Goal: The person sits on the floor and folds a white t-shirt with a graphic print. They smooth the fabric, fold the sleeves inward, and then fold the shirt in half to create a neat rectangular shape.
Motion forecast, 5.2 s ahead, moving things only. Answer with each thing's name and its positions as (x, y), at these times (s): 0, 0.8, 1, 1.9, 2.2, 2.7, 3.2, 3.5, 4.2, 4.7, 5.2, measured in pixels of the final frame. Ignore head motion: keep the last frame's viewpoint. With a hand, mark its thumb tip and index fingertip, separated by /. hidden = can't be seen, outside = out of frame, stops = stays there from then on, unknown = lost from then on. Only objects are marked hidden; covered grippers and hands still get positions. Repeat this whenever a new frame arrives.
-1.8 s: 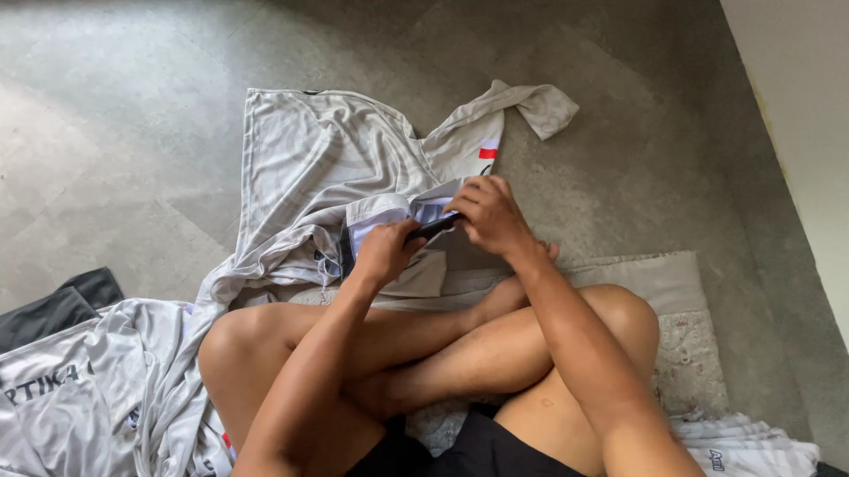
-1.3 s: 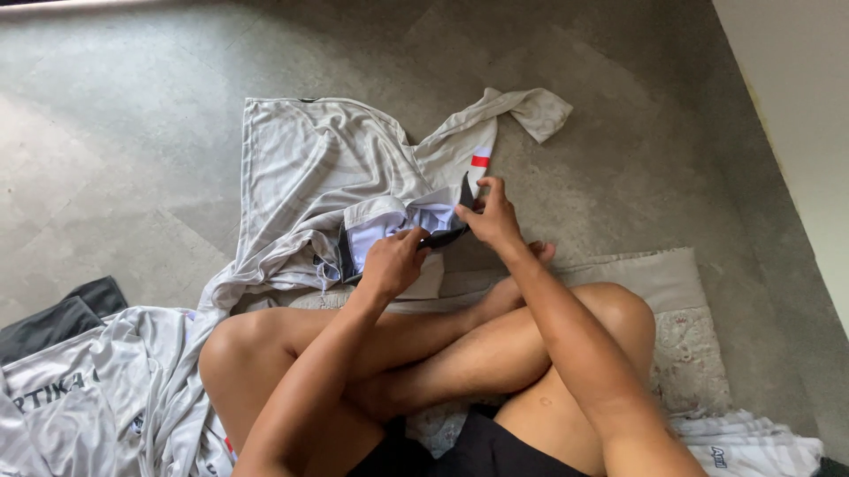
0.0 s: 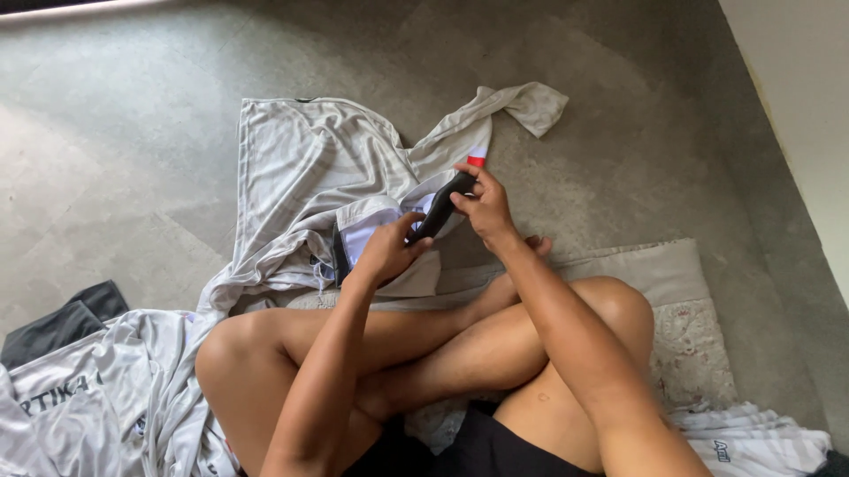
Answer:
left hand: (429, 242)/(424, 219) (462, 247)/(458, 234) (469, 257)/(464, 232) (406, 219)/(403, 217) (414, 227)/(404, 220) (398, 232)/(382, 221) (399, 236)/(383, 225) (388, 219)/(381, 222) (389, 227)/(385, 231) (368, 217)/(364, 221) (446, 265)/(426, 250)
right hand: (451, 195)/(460, 163) (451, 200)/(464, 203) (460, 211)/(467, 200) (419, 236)/(423, 225) (422, 233)/(429, 228) (429, 252)/(426, 236) (414, 245)/(422, 245) (421, 237)/(430, 247) (420, 238)/(427, 249) (433, 248)/(435, 244) (441, 237)/(445, 234)

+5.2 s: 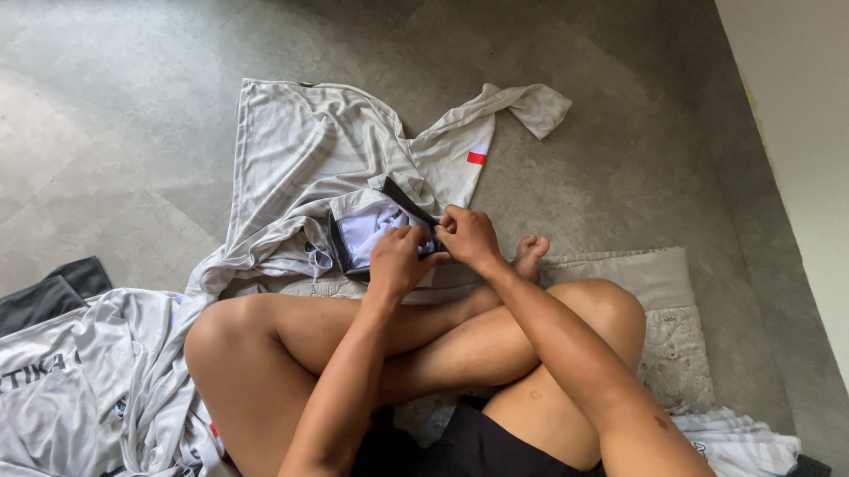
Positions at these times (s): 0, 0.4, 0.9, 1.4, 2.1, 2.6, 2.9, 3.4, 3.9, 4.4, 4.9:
left hand: (444, 257)/(424, 241) (433, 249)/(424, 249) (436, 246)/(432, 239) (415, 241)/(411, 230) (395, 253)/(390, 242) (389, 248)/(382, 243) (380, 244)/(375, 244) (389, 253)/(384, 246) (384, 256)/(379, 242) (394, 256)/(387, 238) (391, 243)/(384, 235)
right hand: (439, 230)/(444, 226) (441, 227)/(444, 225) (441, 226)/(444, 224) (440, 207)/(445, 212) (427, 225)/(431, 220) (446, 216)/(449, 209) (450, 216)/(452, 211) (432, 233)/(431, 224) (438, 237)/(437, 223) (429, 240)/(426, 232) (439, 233)/(438, 230)

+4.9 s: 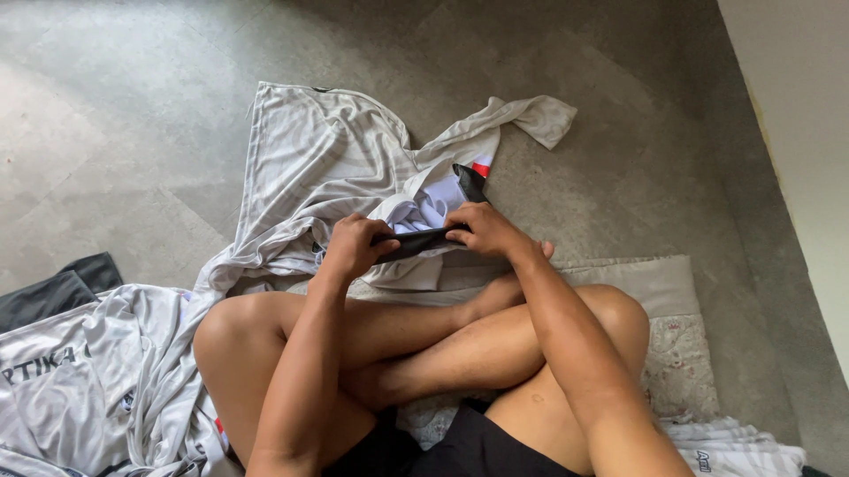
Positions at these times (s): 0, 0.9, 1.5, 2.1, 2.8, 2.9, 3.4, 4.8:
left hand: (399, 245)/(392, 237) (381, 239)/(377, 229) (412, 243)/(404, 235) (383, 229)/(380, 220) (379, 218)/(367, 228) (382, 220)/(368, 219) (405, 229)/(395, 213) (410, 264)/(400, 242)
right hand: (446, 235)/(445, 233) (437, 238)/(435, 235) (440, 240)/(439, 236) (462, 229)/(458, 227) (457, 231)/(453, 229) (454, 238)/(449, 235) (419, 243)/(423, 227) (466, 225)/(501, 190)

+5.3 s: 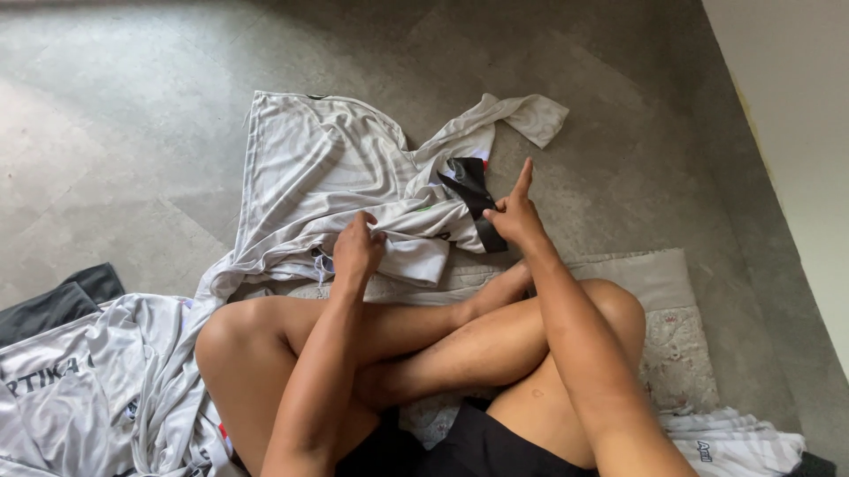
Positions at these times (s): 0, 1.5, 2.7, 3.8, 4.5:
white long-sleeved shirt with black collar and graphic print: (363, 196) (367, 197) (377, 196) (375, 215) (356, 135)
left hand: (382, 236)/(372, 224) (367, 234)/(367, 219) (288, 251)/(286, 241) (262, 246)/(266, 234) (265, 205)/(215, 185)
right hand: (488, 215)/(533, 163) (492, 203)/(494, 187) (522, 180)/(513, 165) (511, 224)/(479, 189) (477, 133)/(511, 90)

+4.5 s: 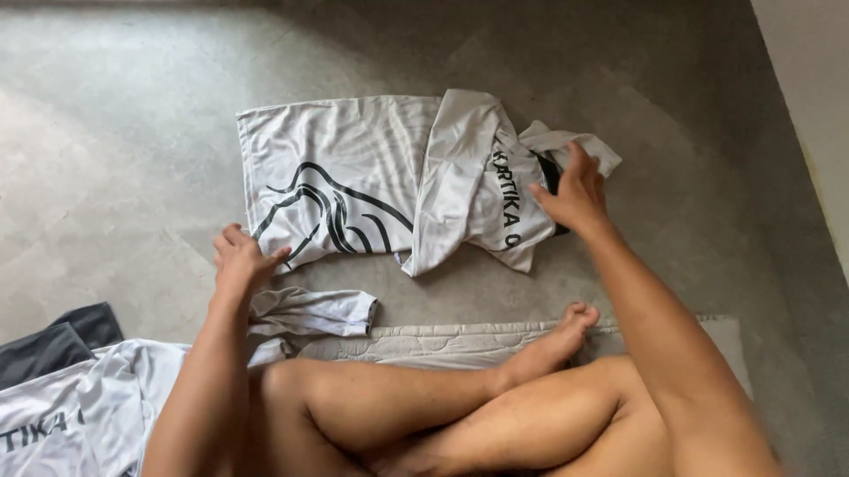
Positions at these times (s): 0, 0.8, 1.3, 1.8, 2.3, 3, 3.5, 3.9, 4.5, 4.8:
white long-sleeved shirt with black collar and graphic print: (395, 183) (407, 183) (419, 206) (409, 213) (417, 206) (415, 221) (401, 228) (400, 224) (400, 226) (411, 240)
left hand: (287, 251)/(233, 228) (242, 236)/(236, 232) (323, 290)/(290, 290) (351, 264)/(329, 238) (452, 263)/(450, 250) (410, 277)/(388, 232) (440, 302)/(435, 284) (404, 301)/(397, 287) (293, 300)/(273, 286) (303, 312)/(249, 313)
right hand: (531, 189)/(572, 144) (555, 231)/(552, 223) (576, 211)/(582, 213) (535, 288)/(539, 245) (552, 245)/(551, 237) (545, 258)/(551, 255) (529, 311)/(535, 287) (567, 261)/(575, 234) (616, 272)/(618, 274) (619, 281)/(633, 287)

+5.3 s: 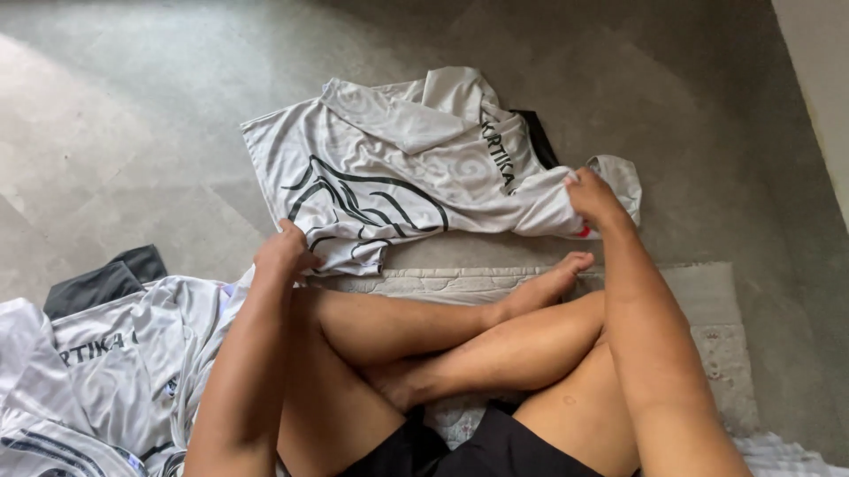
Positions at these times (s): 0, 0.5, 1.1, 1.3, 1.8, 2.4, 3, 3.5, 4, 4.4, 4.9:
white long-sleeved shirt with black collar and graphic print: (405, 172) (404, 170) (403, 164) (403, 164) (405, 162) (405, 193) (397, 193) (407, 181) (408, 156) (412, 153) (414, 164)
left hand: (323, 261)/(285, 235) (291, 216)/(263, 192) (315, 232)/(282, 203) (315, 230)/(296, 206) (280, 200)/(265, 188) (307, 249)/(291, 251) (301, 159)/(272, 137) (297, 100)/(284, 108) (375, 216)/(363, 190) (334, 275)/(342, 257) (320, 277)/(323, 267)
right hand: (567, 179)/(570, 178) (549, 233)/(575, 163) (546, 224)/(594, 157) (559, 199)/(599, 139) (579, 173)/(586, 157) (561, 204)/(566, 203) (548, 119)/(554, 100) (518, 84)/(508, 84) (545, 155)/(569, 121) (557, 253)/(563, 197) (602, 230)/(609, 194)

